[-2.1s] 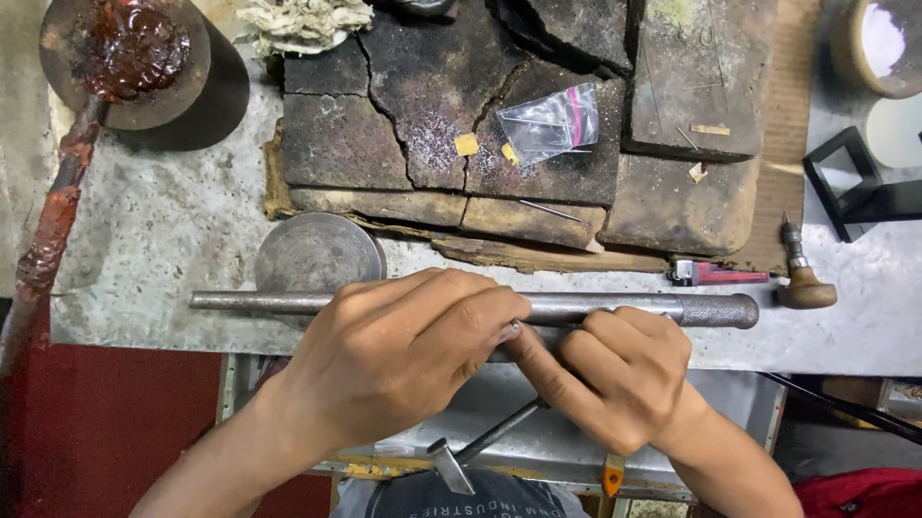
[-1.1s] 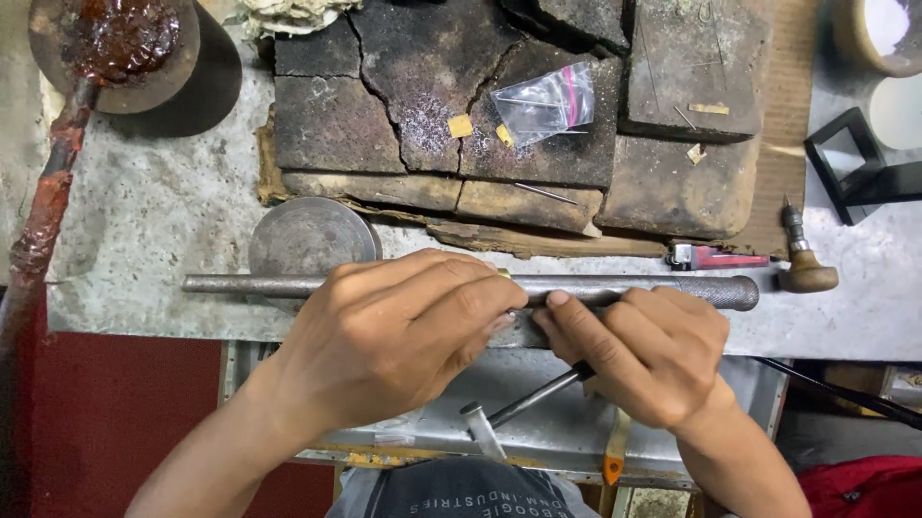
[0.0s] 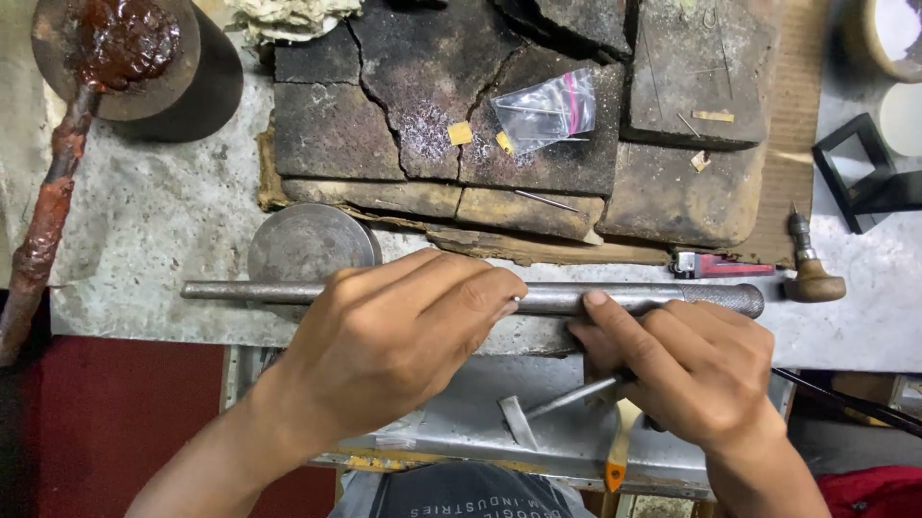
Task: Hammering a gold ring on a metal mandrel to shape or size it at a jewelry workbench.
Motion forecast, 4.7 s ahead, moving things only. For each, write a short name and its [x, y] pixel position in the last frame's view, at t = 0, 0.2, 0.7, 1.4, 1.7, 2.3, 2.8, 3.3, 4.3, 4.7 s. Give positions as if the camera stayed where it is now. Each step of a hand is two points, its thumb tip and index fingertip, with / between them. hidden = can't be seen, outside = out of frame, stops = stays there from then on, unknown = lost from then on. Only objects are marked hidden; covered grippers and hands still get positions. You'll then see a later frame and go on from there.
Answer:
small steel hammer: [576, 396] [641, 406] [669, 394] [635, 353] [636, 364] [632, 365] [655, 364] [648, 352] [639, 359] [642, 360]
thin steel punch: [516, 299] [516, 301] [520, 306] hidden hidden [519, 322] [511, 307] [515, 311] stops
left hand: [503, 293]/[509, 283] [494, 286]/[509, 286] [483, 280]/[500, 294] [496, 293]/[502, 302] [490, 291]/[499, 311] [489, 296]/[496, 312] [474, 288]/[494, 303] [482, 290]/[495, 302] [466, 290]/[495, 304] [462, 289]/[498, 307]
right hand: [587, 323]/[593, 295] [621, 338]/[642, 307] [678, 363]/[689, 329] [678, 379]/[674, 301] [671, 379]/[668, 310] [663, 382]/[666, 311] [694, 386]/[695, 316] [692, 393]/[688, 301] [689, 395]/[686, 313] [689, 398]/[689, 311]

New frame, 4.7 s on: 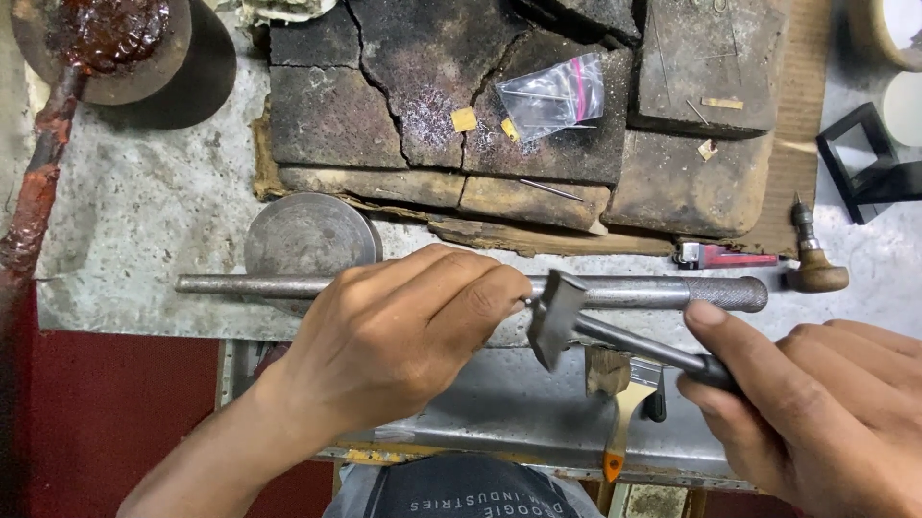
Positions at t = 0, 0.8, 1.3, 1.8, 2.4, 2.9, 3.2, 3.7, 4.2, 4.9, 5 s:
small steel hammer: [651, 348] [646, 341] [664, 351] [657, 349] [654, 350] [654, 348] [689, 357] [641, 348] [659, 350] [754, 442] [647, 428]
left hand: [472, 277]/[508, 295] [489, 281]/[504, 291] [472, 278]/[508, 299] [499, 277]/[518, 290] [500, 275]/[517, 290] [502, 272]/[515, 289] [499, 275]/[517, 295] [513, 284]/[516, 298] [501, 280]/[511, 294] [486, 273]/[509, 287] [496, 282]/[510, 285]
right hand: [699, 386]/[699, 298] [694, 380]/[692, 298] [699, 384]/[699, 302] [703, 389]/[699, 302] [697, 383]/[698, 305] [692, 378]/[699, 302] [711, 386]/[710, 305] [689, 384]/[689, 316] [699, 385]/[702, 305] [719, 377]/[735, 414] [652, 363]/[642, 378]

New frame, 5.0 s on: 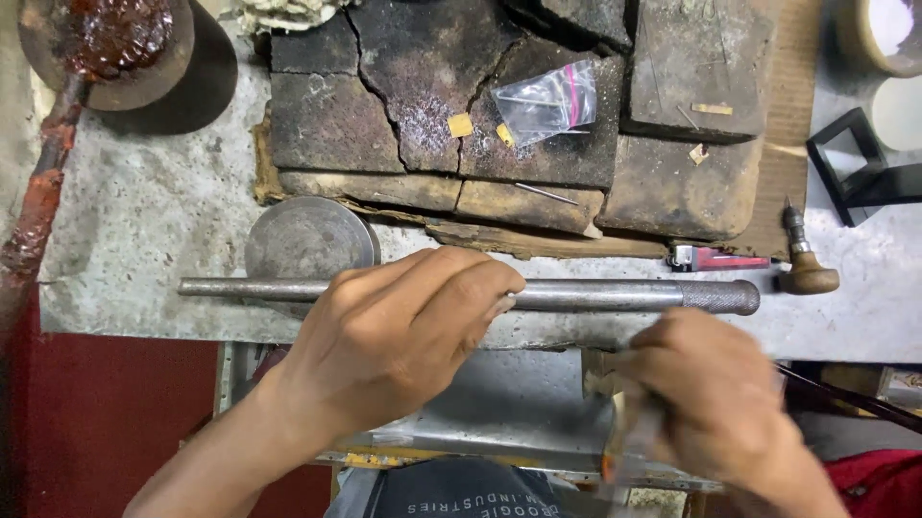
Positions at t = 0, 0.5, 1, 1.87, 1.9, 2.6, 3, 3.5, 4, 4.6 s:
small steel hammer: [641, 429] [547, 385] [547, 391] [545, 395] [544, 396] [545, 393] [545, 388] [542, 382] [547, 384] [593, 382]
thin steel punch: [510, 295] hidden hidden hidden hidden [506, 352] hidden hidden hidden [516, 335]
left hand: [490, 285]/[504, 288] [484, 330]/[499, 320] [503, 342]/[505, 335] [503, 346]/[502, 334] [504, 346]/[502, 335] [489, 327]/[505, 321] [496, 304]/[510, 292] [485, 304]/[511, 296] [479, 299]/[510, 302] [505, 302]/[524, 307]
right hand: [645, 365]/[635, 380] [586, 306]/[571, 286] [595, 316]/[572, 293] [591, 316]/[571, 296] [590, 316]/[571, 296] [586, 305]/[571, 290] [588, 301]/[571, 286] [585, 294]/[573, 279] [579, 301]/[577, 284] [607, 301]/[617, 288]

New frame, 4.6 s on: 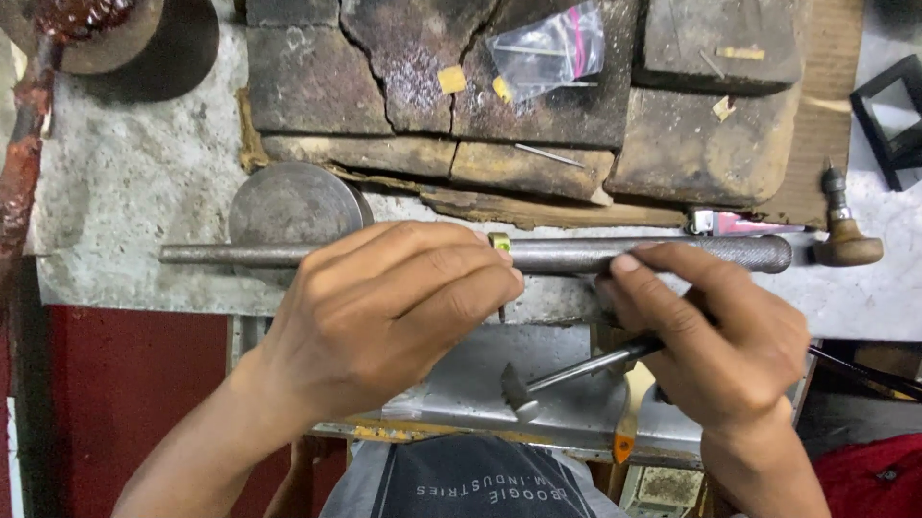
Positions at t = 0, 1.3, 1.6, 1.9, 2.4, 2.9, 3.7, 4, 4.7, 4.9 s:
small steel hammer: [594, 364] [687, 360] [719, 381] [710, 387] [678, 396] [675, 379] [669, 435] [638, 384] [644, 368] [642, 363]
thin steel punch: [501, 314] [507, 300] [508, 298] [508, 303] [515, 307] [507, 298] [516, 306] [517, 304] [505, 290] [508, 293]
left hand: [489, 278]/[511, 283] [479, 254]/[504, 275] [473, 251]/[504, 273] [477, 267]/[506, 278] [475, 270]/[503, 283] [473, 252]/[504, 275] [476, 266]/[504, 280] [468, 260]/[505, 280] [479, 252]/[500, 272] [479, 254]/[502, 274]
right hand: [611, 278]/[622, 264] [703, 357]/[727, 311] [748, 393]/[764, 326] [732, 410]/[758, 344] [695, 417]/[714, 355] [697, 409]/[711, 334] [691, 487]/[683, 395] [676, 473]/[673, 390] [675, 462]/[688, 377] [690, 411]/[689, 371]

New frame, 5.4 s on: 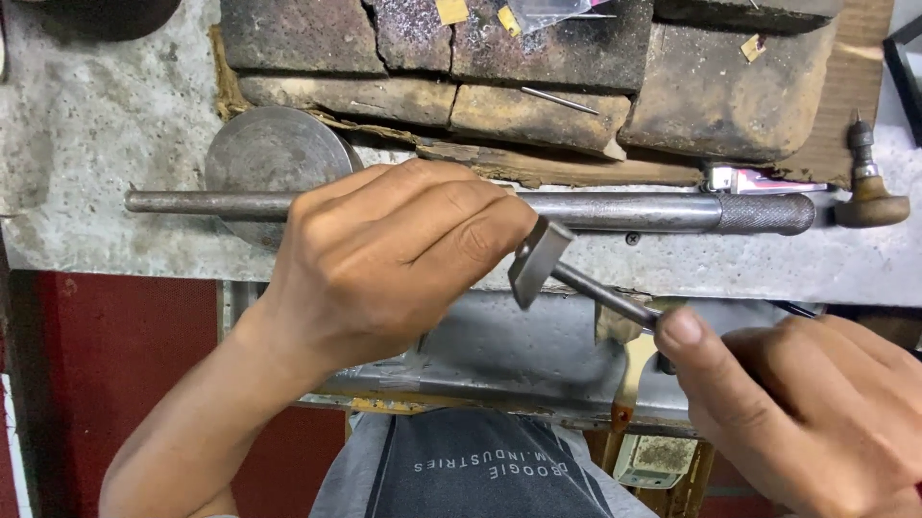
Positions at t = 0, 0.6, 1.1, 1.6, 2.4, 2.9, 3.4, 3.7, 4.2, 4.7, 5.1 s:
small steel hammer: [619, 302] [655, 324] [617, 300] [644, 316] [654, 337] [645, 311] [628, 296] [671, 315] [672, 314] [629, 296] [682, 330]
thin steel punch: [519, 240] [518, 237] [519, 238] [520, 239] [527, 238] [520, 233] [522, 235] [524, 237] [537, 235] stops
left hand: [497, 200]/[521, 222] [489, 195]/[512, 217] [482, 193]/[514, 221] [489, 191]/[515, 215] [485, 192]/[517, 214] [484, 198]/[508, 213] [477, 180]/[515, 211] [504, 194]/[519, 216] [497, 183]/[529, 216] [500, 185]/[523, 220] [496, 179]/[524, 214]
right hand: [699, 384]/[679, 323] [696, 406]/[713, 330] [702, 396]/[697, 334] [700, 393]/[694, 314] [684, 439]/[701, 323] [718, 354]/[701, 311] [685, 419]/[698, 318] [688, 432]/[724, 307] [689, 413]/[730, 307] [709, 352]/[699, 307] [682, 481]/[737, 324]

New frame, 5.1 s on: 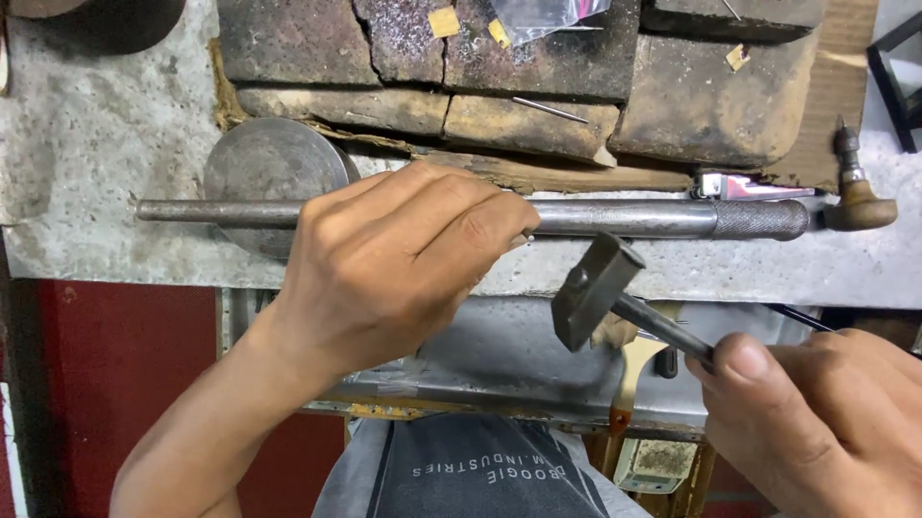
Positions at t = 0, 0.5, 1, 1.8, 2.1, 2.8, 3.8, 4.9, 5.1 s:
small steel hammer: [671, 332] [700, 372] [658, 328] [728, 377] [681, 345] [684, 335] [583, 303] [548, 302] [547, 302]
thin steel punch: [527, 236] [530, 237] [532, 237] [536, 237] [538, 241] [535, 234] hidden [516, 276] [529, 288]
left hand: [488, 185]/[516, 220] [479, 183]/[520, 216] [475, 191]/[520, 220] [481, 180]/[522, 216] [486, 185]/[517, 221] [487, 181]/[523, 214] [502, 222]/[522, 220] [519, 245]/[517, 241] [518, 250]/[520, 244]
right hand: [673, 481]/[724, 326] [719, 389]/[754, 359] [677, 461]/[696, 314] [790, 386]/[772, 422] [714, 386]/[699, 315] [721, 424]/[761, 332] [615, 234]/[621, 214] [574, 238]/[589, 206] [581, 238]/[586, 206]

